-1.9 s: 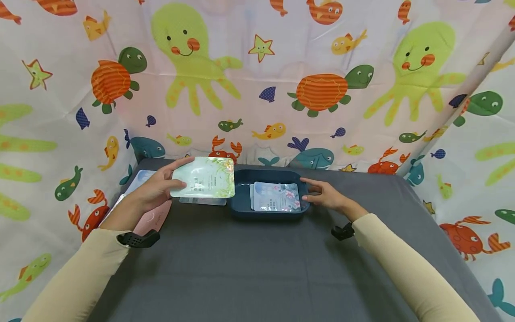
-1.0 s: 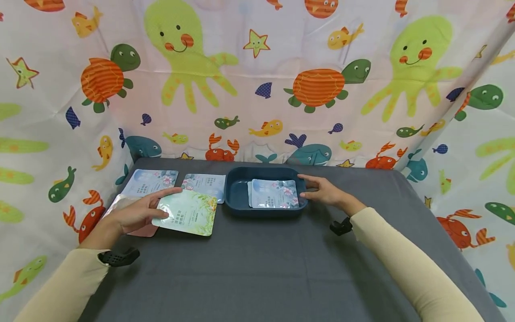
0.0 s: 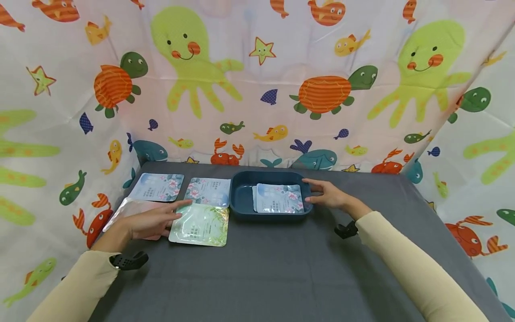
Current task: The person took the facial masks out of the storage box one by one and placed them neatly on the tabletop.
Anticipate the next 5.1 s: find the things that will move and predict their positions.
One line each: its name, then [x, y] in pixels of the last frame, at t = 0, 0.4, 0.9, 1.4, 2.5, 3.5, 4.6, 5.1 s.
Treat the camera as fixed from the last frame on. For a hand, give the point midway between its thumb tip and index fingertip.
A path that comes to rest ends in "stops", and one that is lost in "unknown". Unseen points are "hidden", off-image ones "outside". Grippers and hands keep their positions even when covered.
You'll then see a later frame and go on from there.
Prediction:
blue floral facial mask packet: [280, 199] [280, 199] [280, 199] [280, 199] [280, 199] [280, 200] [276, 194] [266, 190]
left hand: [190, 207] [186, 206] [191, 193] [221, 179] [265, 186] [270, 188] [270, 192] [259, 188]

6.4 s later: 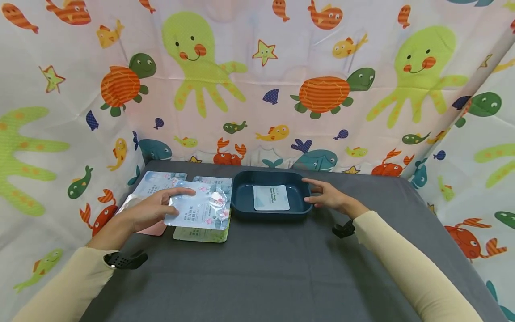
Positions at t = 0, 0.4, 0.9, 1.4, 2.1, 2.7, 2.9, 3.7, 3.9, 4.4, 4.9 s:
blue floral facial mask packet: [199, 206] [168, 223] [128, 243] [113, 252] [119, 250] [127, 245] stops
left hand: [191, 203] [166, 220] [124, 242] [110, 252] [113, 240] [108, 234] [109, 231] [149, 200] [170, 193] [220, 180] [250, 178]

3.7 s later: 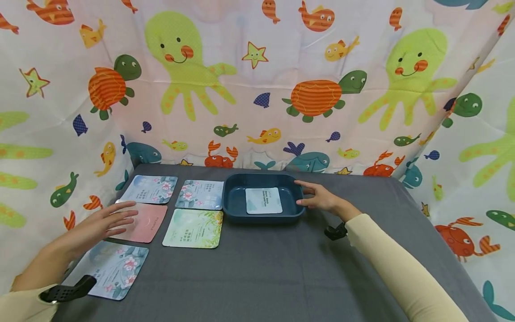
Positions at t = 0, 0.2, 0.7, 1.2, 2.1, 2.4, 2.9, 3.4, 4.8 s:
small pale blue facial mask packet: [263, 200] [263, 200] [263, 200] [263, 200] [275, 201] [279, 201] [277, 199] [269, 194] [230, 205]
left hand: [137, 207] [159, 199] [211, 185] [242, 182] [265, 187] [275, 191] [272, 194] [263, 190] [224, 200]

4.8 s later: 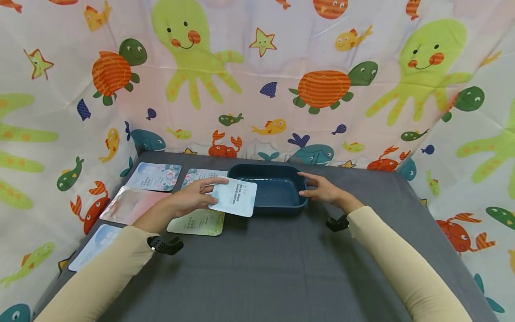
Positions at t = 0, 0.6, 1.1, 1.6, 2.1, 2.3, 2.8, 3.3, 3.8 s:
small pale blue facial mask packet: [233, 197] [199, 209] [181, 225] [173, 246] [176, 260] [176, 262] [174, 264] stops
left hand: [227, 191] [194, 202] [177, 216] [169, 234] [171, 246] [170, 247] [165, 241] [155, 242] [153, 242]

